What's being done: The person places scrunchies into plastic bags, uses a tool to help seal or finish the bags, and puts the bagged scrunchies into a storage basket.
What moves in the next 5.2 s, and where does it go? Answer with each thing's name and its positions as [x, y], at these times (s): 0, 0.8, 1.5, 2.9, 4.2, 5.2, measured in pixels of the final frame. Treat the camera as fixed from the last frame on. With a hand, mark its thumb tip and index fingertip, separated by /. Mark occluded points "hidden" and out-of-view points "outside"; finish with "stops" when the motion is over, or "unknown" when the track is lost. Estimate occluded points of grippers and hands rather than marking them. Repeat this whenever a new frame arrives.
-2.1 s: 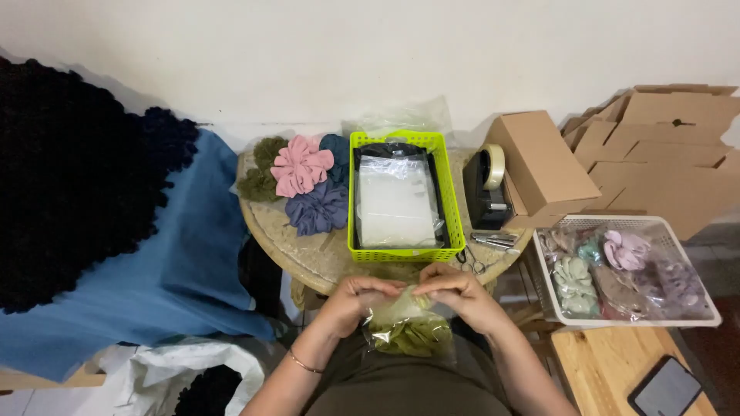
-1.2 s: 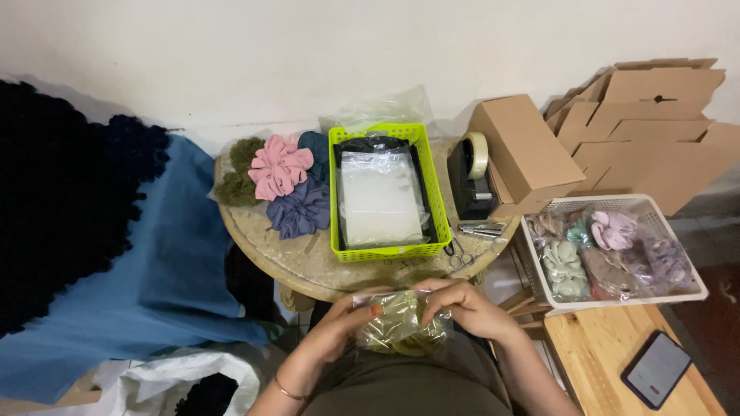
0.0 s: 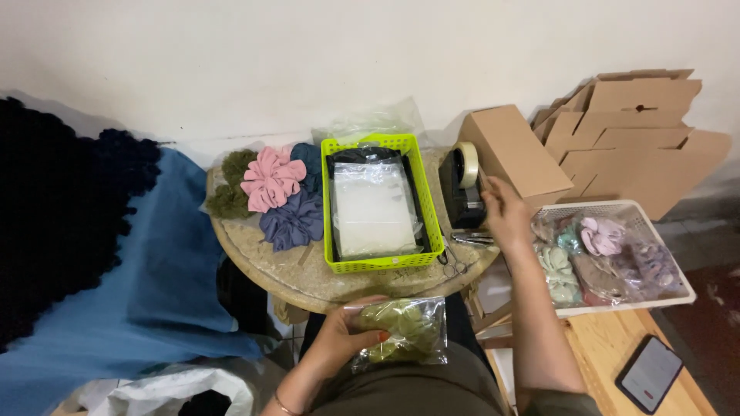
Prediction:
green scrunchie in clear plastic bag: [400, 330] [396, 332] [396, 331] [394, 327] [377, 266] [385, 255]
left hand: [387, 335]/[391, 300] [386, 336]/[388, 302] [386, 334]/[389, 301] [384, 333]/[387, 296] [371, 275]/[360, 239] [390, 279]/[367, 238]
right hand: [488, 196]/[490, 177] [481, 192]/[487, 178] [482, 201]/[486, 185] [476, 214]/[493, 197] [453, 268]/[483, 200] [395, 270]/[424, 206]

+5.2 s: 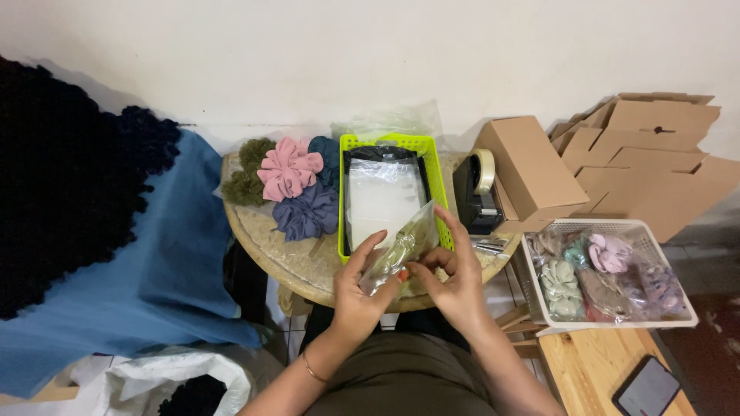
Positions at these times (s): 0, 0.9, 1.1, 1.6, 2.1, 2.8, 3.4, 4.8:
green scrunchie in clear plastic bag: [400, 251] [399, 256] [394, 251] [408, 276] [430, 244] [385, 254] [399, 256] [431, 236]
left hand: [403, 275]/[383, 232] [385, 273]/[374, 250] [382, 262]/[361, 226] [390, 262]/[392, 256] [339, 234]/[352, 221] [375, 236]/[387, 247] [403, 275]/[383, 233] [381, 234]/[375, 204]
right hand: [409, 266]/[443, 205] [394, 275]/[421, 216] [402, 277]/[436, 213] [435, 246]/[434, 242] [468, 230]/[465, 231] [385, 301]/[384, 240] [423, 262]/[451, 215] [443, 258]/[470, 220]

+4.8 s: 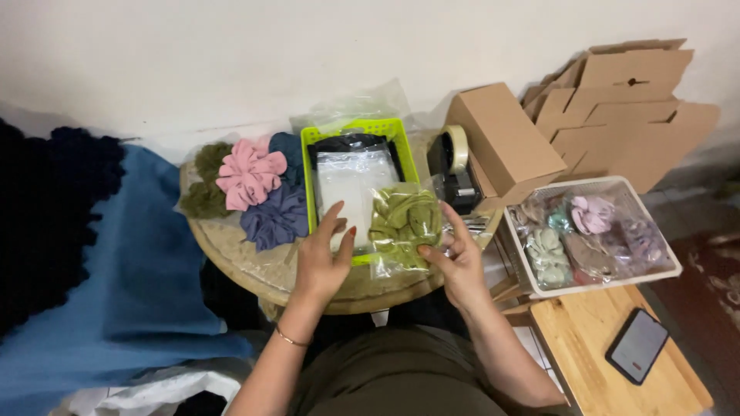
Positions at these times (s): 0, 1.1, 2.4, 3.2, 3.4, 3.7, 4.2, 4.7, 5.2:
green scrunchie in clear plastic bag: [406, 226] [583, 254] [541, 217] stops
dusty pink fabric scrunchie: [251, 173] [251, 173] [251, 173] [251, 173] [251, 173] [251, 173] [251, 173] [249, 168] [218, 150]
left hand: [352, 233]/[341, 203] [355, 233]/[356, 223] [370, 249]/[362, 232] [342, 241]/[350, 227] [338, 245]/[341, 232] [335, 245]/[341, 227] [210, 234]/[197, 218] [261, 197]/[252, 157] [204, 152]/[193, 139]
right hand: [420, 249]/[445, 205] [606, 268]/[619, 255] [578, 224]/[583, 210] [369, 233]/[362, 225] [372, 234]/[363, 227] [367, 234]/[361, 228] [370, 231]/[364, 220] [368, 233]/[363, 222] [370, 224]/[363, 212]

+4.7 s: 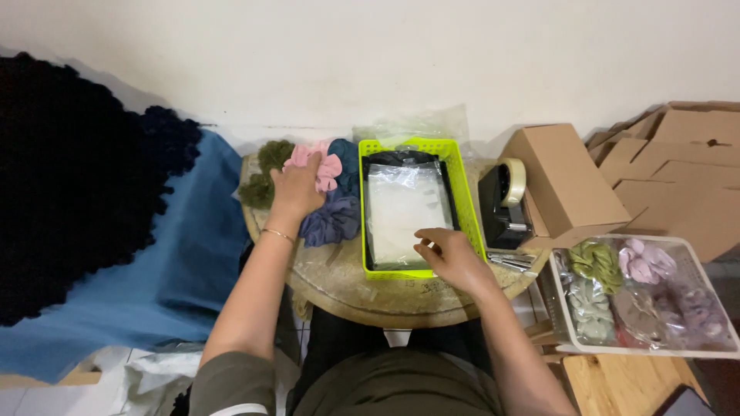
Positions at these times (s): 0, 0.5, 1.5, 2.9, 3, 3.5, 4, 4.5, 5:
dusty pink fabric scrunchie: [314, 166] [291, 145] [395, 203] [405, 200] [406, 197] [406, 202] stops
small black thread snips: hidden hidden [486, 278] [489, 249] [461, 239] [431, 212] [434, 203] [435, 224] [436, 221]
left hand: [320, 194]/[318, 156] [280, 145]/[272, 131] [395, 209]/[378, 168] [410, 214]/[393, 167] [415, 223]/[400, 170] [400, 193]/[398, 165] [404, 221]/[417, 185] [406, 219]/[417, 202] [412, 222]/[423, 198]
right hand: [420, 246]/[416, 235] [424, 238]/[418, 225] [471, 285]/[481, 272] [483, 260]/[480, 223] [458, 249]/[452, 218] [435, 214]/[422, 202] [440, 202]/[423, 189] [426, 218]/[413, 212] [423, 218]/[417, 209]

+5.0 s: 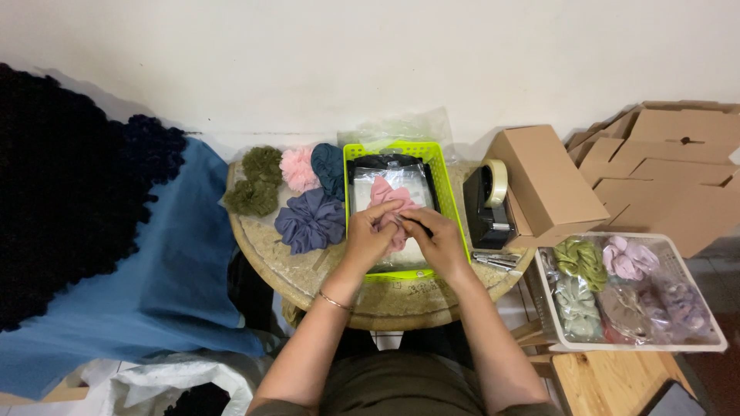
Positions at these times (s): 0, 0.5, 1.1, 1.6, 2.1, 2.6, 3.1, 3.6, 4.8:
dusty pink fabric scrunchie: [392, 208] [394, 210] [390, 209] [391, 213] [392, 211] [394, 212] [394, 214] [396, 216] [401, 222]
small black thread snips: [416, 224] [417, 228] [417, 231] [421, 229] [418, 228] [432, 222] [421, 227] [415, 229] [427, 223]
left hand: [395, 226]/[405, 202] [395, 227]/[406, 195] [393, 222]/[395, 190] [395, 222]/[390, 179] [392, 217]/[382, 172] [394, 229]/[381, 174] [393, 221]/[386, 177] [395, 231]/[388, 182] [392, 233]/[395, 188]
right hand: [405, 221]/[399, 212] [405, 225]/[400, 218] [407, 226]/[398, 218] [408, 225]/[403, 217] [412, 223]/[403, 215] [425, 218]/[419, 212] [415, 223]/[404, 214] [404, 224]/[397, 214] [416, 216]/[407, 205]

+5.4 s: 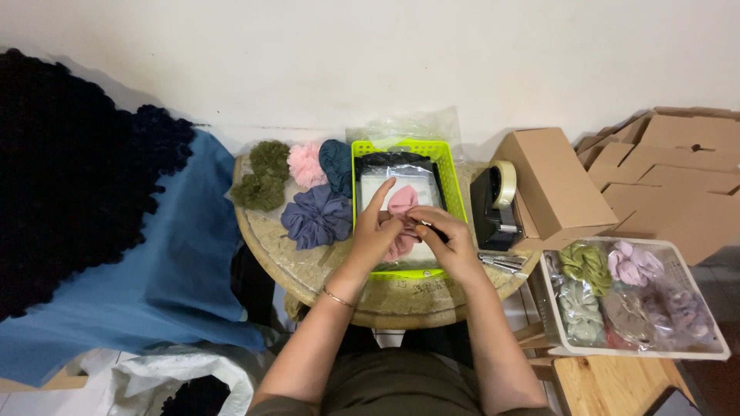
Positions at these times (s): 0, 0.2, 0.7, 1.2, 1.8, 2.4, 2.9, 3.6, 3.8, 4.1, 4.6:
left hand: [398, 225]/[396, 181] [400, 227]/[399, 180] [401, 225]/[401, 181] [408, 221]/[408, 184] [396, 222]/[398, 184] [406, 229]/[413, 210] [407, 227]/[410, 202] [411, 226]/[411, 199] [410, 227]/[411, 201] [396, 207]/[403, 193] [401, 215]/[398, 188]
right hand: [417, 223]/[409, 215] [416, 224]/[409, 215] [424, 221]/[416, 211] [429, 219]/[421, 207] [417, 222]/[412, 211] [434, 220]/[428, 206] [421, 222]/[415, 210] [415, 218]/[411, 206] [424, 216]/[418, 208] [434, 218]/[427, 204] [425, 219]/[419, 210]

